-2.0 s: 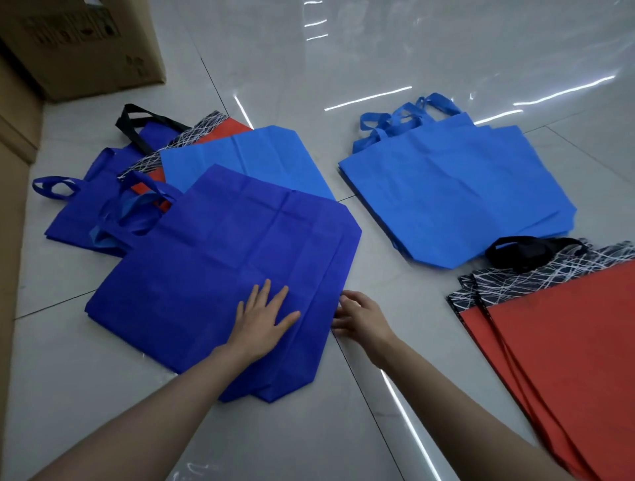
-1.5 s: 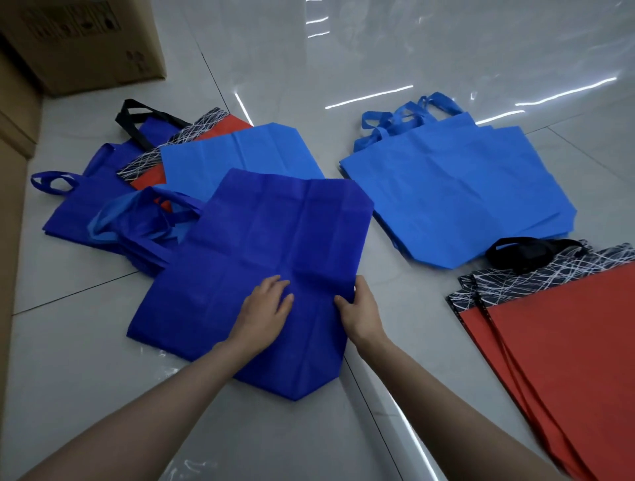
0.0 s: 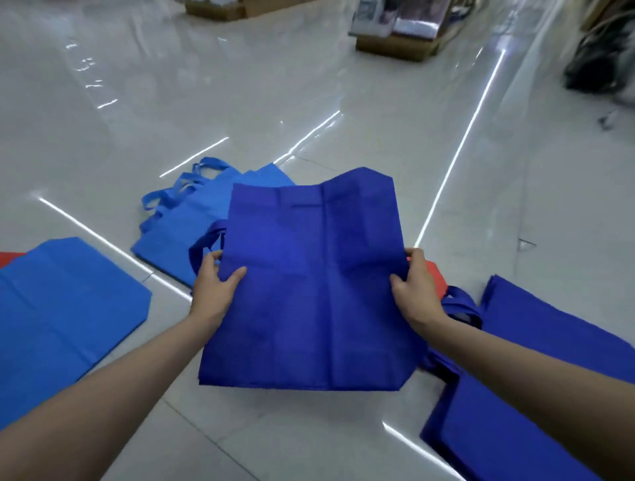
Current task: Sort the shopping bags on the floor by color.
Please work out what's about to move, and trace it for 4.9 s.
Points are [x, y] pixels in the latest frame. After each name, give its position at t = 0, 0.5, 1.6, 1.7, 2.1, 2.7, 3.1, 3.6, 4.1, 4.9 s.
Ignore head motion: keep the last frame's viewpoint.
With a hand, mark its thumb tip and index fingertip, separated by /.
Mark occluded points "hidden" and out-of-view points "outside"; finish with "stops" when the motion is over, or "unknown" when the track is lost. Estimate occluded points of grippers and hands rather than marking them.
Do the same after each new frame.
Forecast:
dark blue shopping bag: [316, 286] [526, 364] hidden hidden hidden hidden hidden hidden hidden hidden
light blue shopping bag: [55, 317] [55, 317] [55, 317] [55, 317] [26, 327] [77, 347] [78, 280] [237, 220] stops
red shopping bag with black handles: [10, 258] [10, 258] [10, 258] [10, 258] [10, 258] [10, 258] [10, 258] [10, 258] [10, 258] [26, 272]
left hand: [244, 264]/[228, 253] [449, 315]/[441, 296] [130, 338]/[127, 320] [84, 350]/[79, 331] [39, 369]/[9, 361] outside outside [165, 204]/[153, 201] [52, 313]/[21, 302] [6, 387]/outside
right hand: [397, 273]/[396, 250] outside [233, 304]/[232, 291] [184, 314]/[185, 301] [120, 292]/[149, 274] [137, 313]/[142, 314] [163, 249]/[167, 258] [278, 233]/[275, 237] [136, 285]/[127, 283] [95, 259]/[91, 259]

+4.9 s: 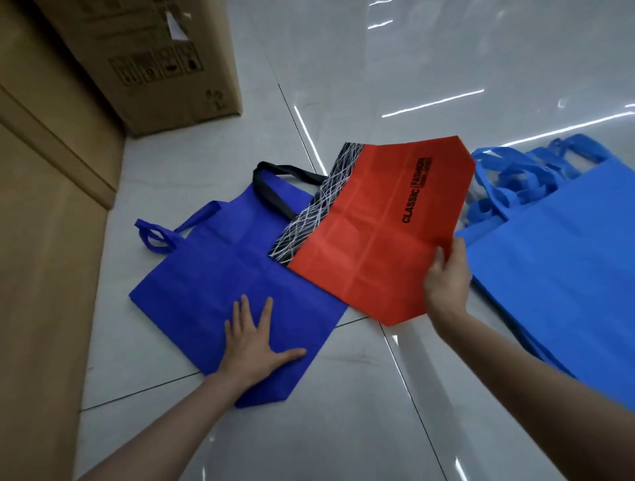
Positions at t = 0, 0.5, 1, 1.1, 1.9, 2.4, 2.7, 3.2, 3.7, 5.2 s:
red shopping bag with black handles: [377, 228] [512, 297] outside outside outside outside stops
dark blue shopping bag: [238, 288] [298, 318] [453, 409] [463, 426] [449, 413] [435, 418] [476, 417] outside hidden outside
left hand: [310, 348]/[263, 293] [345, 376]/[336, 351] [537, 470]/[511, 411] outside/[512, 423] [497, 474]/[486, 410] [363, 343]/[323, 323] [382, 320]/[372, 341] outside outside [568, 385]/[593, 334]
right hand: [443, 246]/[435, 241] [622, 356]/[606, 346] outside outside outside [564, 448]/[565, 448] outside/[618, 449] outside unknown

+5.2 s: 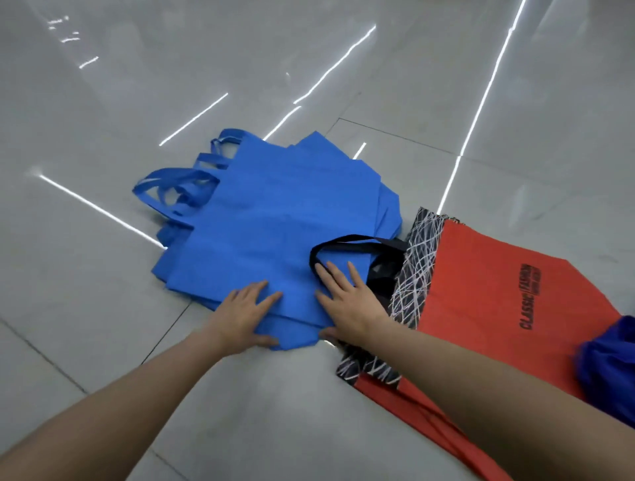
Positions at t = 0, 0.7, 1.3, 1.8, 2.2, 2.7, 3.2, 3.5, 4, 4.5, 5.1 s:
light blue shopping bag: [278, 228] [278, 228] [275, 230] [267, 229] [273, 229] [278, 228] [276, 243] [251, 252] [91, 325] [22, 420] [18, 394]
stack of light blue shopping bags: [283, 236] [283, 236] [286, 244] [283, 245] [286, 248] [290, 244] [284, 253] [260, 259] [103, 328] [30, 421] [19, 395]
left hand: [280, 337]/[281, 285] [246, 328]/[245, 290] [218, 271]/[193, 288] [206, 249]/[174, 237] [209, 243]/[171, 248] [216, 233]/[188, 221] [208, 244]/[192, 264] [178, 266]/[166, 273] outside outside outside
right hand: [319, 334]/[322, 291] [263, 310]/[302, 290] [341, 176]/[363, 169] [358, 182]/[366, 187] [343, 163]/[356, 162] [329, 164]/[341, 163] [342, 195]/[361, 188] [316, 201]/[319, 199] [132, 252]/[132, 240] [56, 351]/[79, 304] [64, 445]/[78, 416]

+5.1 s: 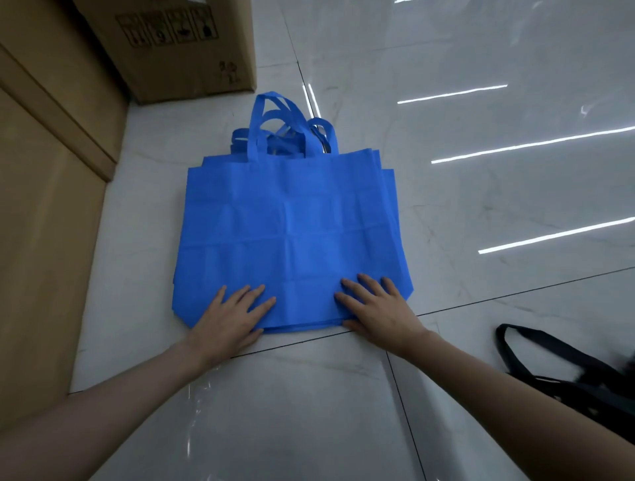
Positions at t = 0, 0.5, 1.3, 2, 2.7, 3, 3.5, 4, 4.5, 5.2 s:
light blue shopping bag: [288, 240] [312, 241] stops
red shopping bag with black handles: [575, 382] [575, 382] outside [634, 428] [518, 338] [515, 344] [517, 326] [510, 307] [467, 230] [470, 219]
stack of red shopping bags: [575, 382] [575, 382] outside [626, 431] [515, 341] [513, 346] [515, 327] [507, 309] [465, 232] [467, 220]
left hand: [250, 346]/[264, 304] [338, 300]/[317, 294] outside/[625, 391] [568, 351]/[543, 288] [482, 313]/[426, 263] [500, 430]/[464, 322] [462, 407]/[484, 351] [473, 394]/[470, 323] [458, 299]/[436, 246] [619, 474]/[618, 451]
right hand: [345, 326]/[346, 306] [405, 265]/[421, 245] outside outside outside [633, 400]/outside [596, 467]/[578, 414] [592, 434]/[628, 363] [541, 317]/[564, 262] outside

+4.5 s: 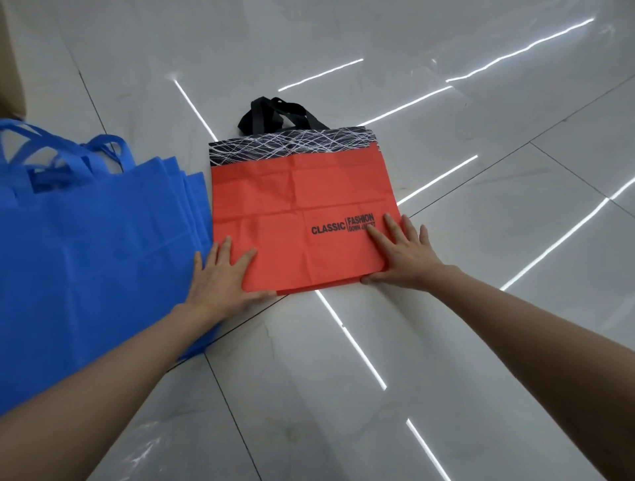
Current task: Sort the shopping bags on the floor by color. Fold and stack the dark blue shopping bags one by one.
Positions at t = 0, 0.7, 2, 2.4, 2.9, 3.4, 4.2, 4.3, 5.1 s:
left hand: [277, 290]/[253, 242] [419, 406]/[423, 382] outside outside outside/[540, 437] [532, 446]/[470, 408] outside/[489, 446] outside outside/[453, 472]
right hand: [361, 278]/[370, 220] [489, 430]/[478, 399] outside outside outside outside outside outside outside

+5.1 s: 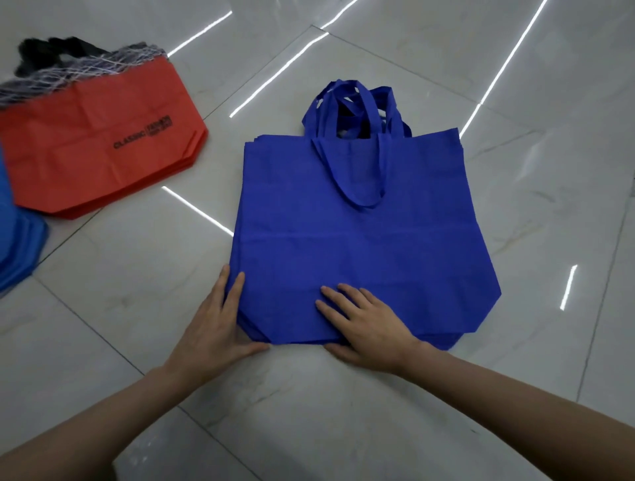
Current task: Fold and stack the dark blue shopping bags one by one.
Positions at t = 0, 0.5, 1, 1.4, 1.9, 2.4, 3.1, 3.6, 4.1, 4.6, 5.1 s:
dark blue shopping bag: [362, 238] [353, 241] [356, 258] [352, 252] [324, 229] [295, 181] [293, 159] [303, 156] [302, 155] [294, 139] [285, 135]
stack of dark blue shopping bags: [355, 243] [350, 247] [356, 265] [351, 258] [324, 236] [301, 193] [307, 177] [308, 195] stops
left hand: [277, 349]/[243, 269] [281, 336]/[282, 283] [276, 351]/[284, 293] [241, 235]/[203, 231] [231, 205]/[211, 208] [212, 170]/[190, 146] [236, 223]/[237, 186] [246, 196]/[254, 175] [246, 194]/[254, 176] [252, 148]/[253, 165] [193, 129]/[198, 127]
right hand: [326, 344]/[325, 306] [290, 149]/[293, 127] [291, 165]/[299, 150] [421, 221]/[456, 203] [402, 221]/[441, 219] [359, 191]/[406, 168] [250, 239]/[261, 207] [269, 201]/[283, 191] [269, 205]/[277, 192] [283, 154]/[293, 176] [282, 137]/[287, 168]

